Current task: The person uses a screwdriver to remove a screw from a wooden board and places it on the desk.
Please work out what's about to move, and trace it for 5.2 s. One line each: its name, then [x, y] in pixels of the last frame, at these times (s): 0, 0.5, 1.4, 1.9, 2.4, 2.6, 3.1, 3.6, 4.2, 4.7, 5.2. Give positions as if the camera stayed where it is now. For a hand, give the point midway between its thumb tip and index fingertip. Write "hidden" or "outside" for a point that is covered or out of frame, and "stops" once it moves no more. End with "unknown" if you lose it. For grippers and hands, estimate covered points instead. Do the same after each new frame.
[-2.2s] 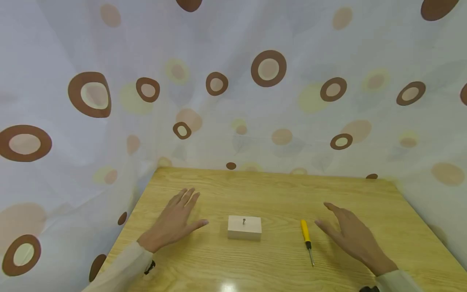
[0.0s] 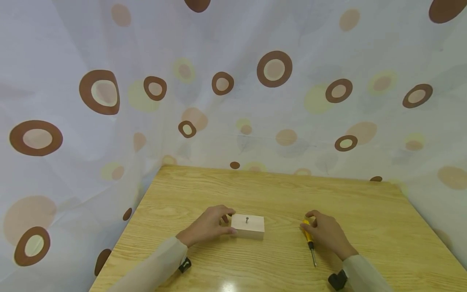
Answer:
yellow-handled screwdriver: [310, 239] [310, 240] [306, 231] [300, 225] [295, 218] [292, 215] [283, 209] [273, 204] [262, 200] [256, 199] [252, 199]
right hand: [305, 218] [304, 221] [301, 208] [296, 201] [292, 196] [290, 193] [284, 187] [276, 183] [266, 180] [262, 180] [259, 181]

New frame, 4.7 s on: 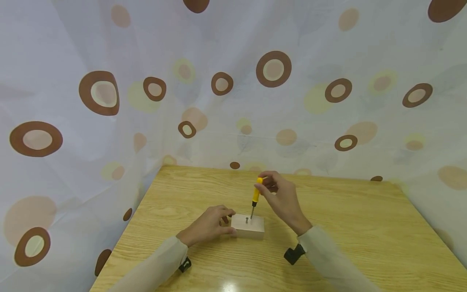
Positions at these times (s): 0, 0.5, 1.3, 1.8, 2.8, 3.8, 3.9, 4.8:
yellow-handled screwdriver: [255, 199] [251, 199] [253, 201] [253, 201] stops
right hand: [261, 180] [258, 181] [260, 184] [259, 186] [249, 191] stops

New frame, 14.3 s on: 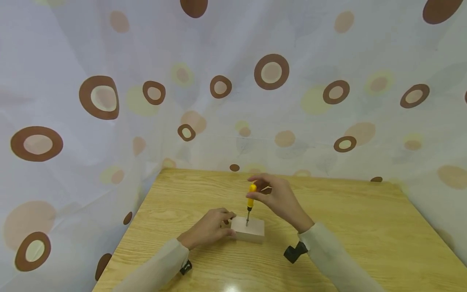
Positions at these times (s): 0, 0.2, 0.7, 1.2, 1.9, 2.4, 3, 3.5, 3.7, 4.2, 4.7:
yellow-handled screwdriver: [250, 204] [248, 204] [248, 204] [249, 204] [248, 204] [249, 203] [250, 203] [253, 201] [259, 202] [273, 207] [286, 211]
right hand: [252, 189] [252, 190] [250, 191] [250, 190] [251, 189] [252, 189] [252, 188] [256, 186] [261, 186] [273, 187] [286, 191]

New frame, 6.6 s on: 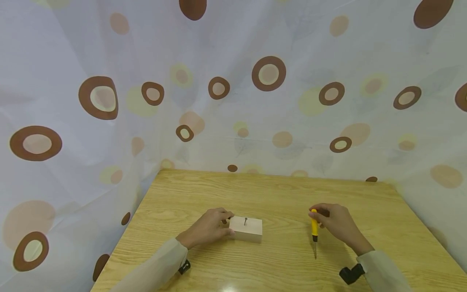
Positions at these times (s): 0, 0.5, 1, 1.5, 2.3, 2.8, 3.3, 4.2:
left hand: [240, 220] [240, 221] [240, 221] [245, 213] [254, 218] stops

